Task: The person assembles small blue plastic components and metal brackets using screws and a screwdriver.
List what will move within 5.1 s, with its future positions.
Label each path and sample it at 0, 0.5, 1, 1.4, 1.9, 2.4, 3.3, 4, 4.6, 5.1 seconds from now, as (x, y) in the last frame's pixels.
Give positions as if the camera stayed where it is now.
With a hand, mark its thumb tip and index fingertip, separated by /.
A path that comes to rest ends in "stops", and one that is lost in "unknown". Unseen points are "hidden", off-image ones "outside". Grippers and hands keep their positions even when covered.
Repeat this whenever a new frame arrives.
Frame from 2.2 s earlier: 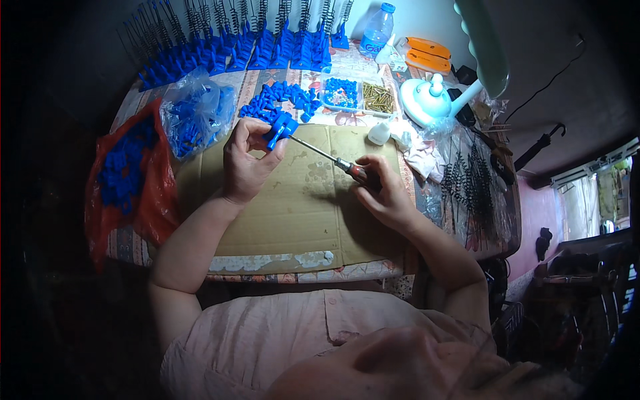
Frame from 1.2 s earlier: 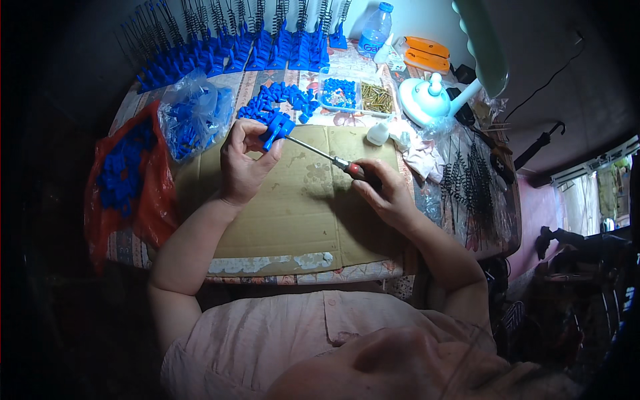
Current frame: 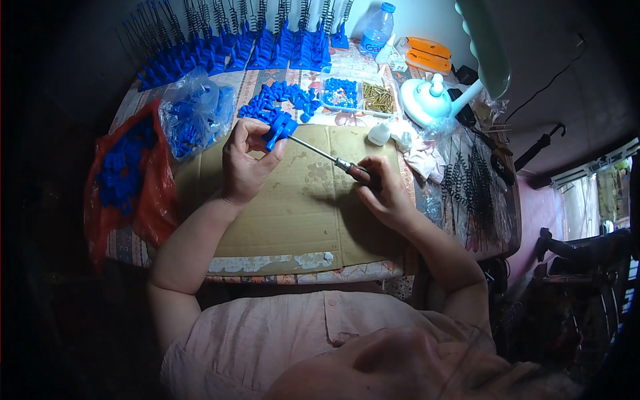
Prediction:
blue plastic assembly: (280, 129) (278, 128) (280, 128) (280, 128) (279, 127) (274, 127) (276, 134) (277, 135) (276, 137) (268, 135)
left hand: (282, 146)/(268, 131) (281, 143)/(266, 130) (282, 144)/(268, 130) (282, 144)/(266, 130) (281, 144)/(266, 129) (275, 143)/(263, 119) (278, 144)/(272, 125) (279, 144)/(277, 121) (277, 143)/(277, 124) (264, 141)/(272, 120)

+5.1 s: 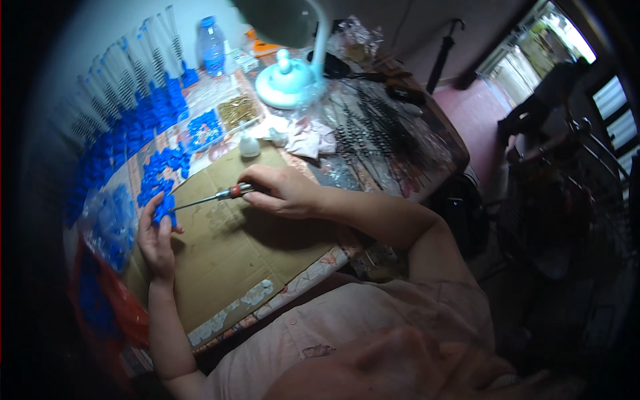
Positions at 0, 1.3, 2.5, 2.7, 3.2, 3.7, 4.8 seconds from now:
blue plastic assembly: (165, 209) (166, 207) (180, 201) (183, 204) (183, 207) stops
screwdriver with red and black handle: (224, 195) (224, 193) (238, 189) (240, 191) (240, 193) (241, 196) (246, 200)
left hand: (164, 217)/(161, 194) (165, 213)/(163, 197) (181, 210)/(177, 193) (184, 211)/(180, 194) (182, 212)/(180, 199) (183, 212)/(181, 199) (187, 214)/(186, 200)
right hand: (250, 198)/(244, 184) (248, 202)/(242, 185) (259, 197)/(249, 180) (261, 199)/(250, 182) (262, 199)/(248, 182) (259, 202)/(252, 189) (260, 208)/(253, 195)

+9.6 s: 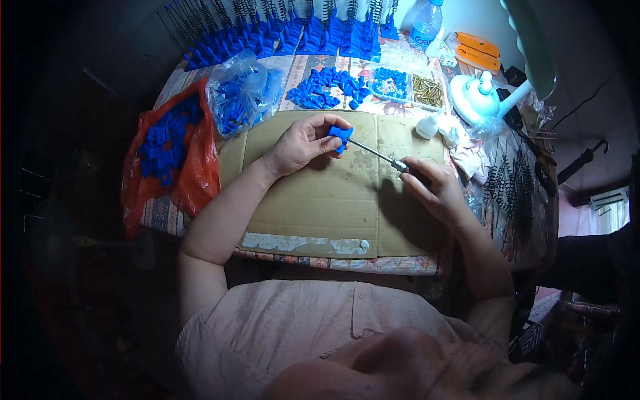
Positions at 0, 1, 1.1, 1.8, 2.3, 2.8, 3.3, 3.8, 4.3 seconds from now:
blue plastic assembly: (341, 137) (341, 136) (341, 136) (340, 137) (341, 140) (340, 139) (330, 119) (345, 134) (369, 173)
screwdriver with red and black handle: (399, 165) (399, 164) (399, 163) (399, 164) (398, 165) (398, 166) (404, 158) (413, 152) (410, 149)
left hand: (341, 141)/(347, 127) (341, 143)/(347, 126) (341, 142)/(347, 126) (340, 143)/(348, 127) (341, 143)/(349, 129) (340, 144)/(348, 130) (331, 124)/(337, 109) (345, 140)/(351, 119) (365, 185)/(371, 159)
right hand: (403, 178)/(403, 163) (403, 178)/(404, 161) (403, 178)/(404, 161) (403, 179)/(404, 162) (403, 179)/(404, 164) (403, 180)/(403, 166) (408, 173)/(409, 157) (422, 171)/(424, 152) (380, 200)/(384, 182)

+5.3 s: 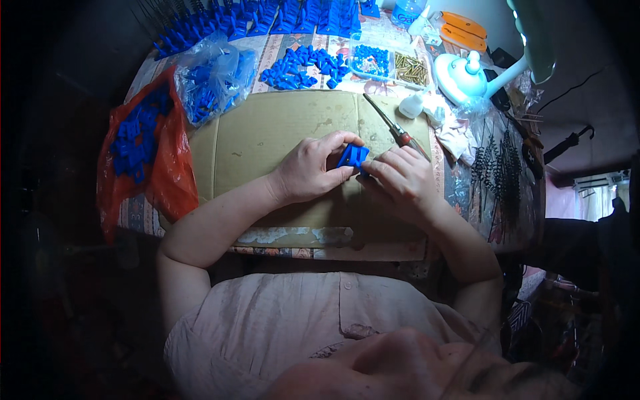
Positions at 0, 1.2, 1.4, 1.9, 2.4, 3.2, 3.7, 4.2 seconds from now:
blue plastic assembly: (354, 158) (345, 138) (340, 131) (332, 119) stops
screwdriver with red and black handle: (396, 132) (396, 132) (395, 131) (399, 143) (393, 150) stops
left hand: (346, 169)/(357, 145) (342, 151)/(351, 120) (340, 138)/(346, 107) (325, 123)/(338, 110) (321, 118)/(337, 106) (329, 126)/(338, 111) (329, 127)/(338, 114) (328, 120)/(337, 110)
right hand: (364, 179)/(369, 169) (392, 153)/(397, 132) (400, 148)/(408, 128) (404, 159)/(404, 140) (398, 163)/(397, 145) (398, 165)/(390, 147) (398, 163)/(390, 140) (400, 158)/(393, 137)

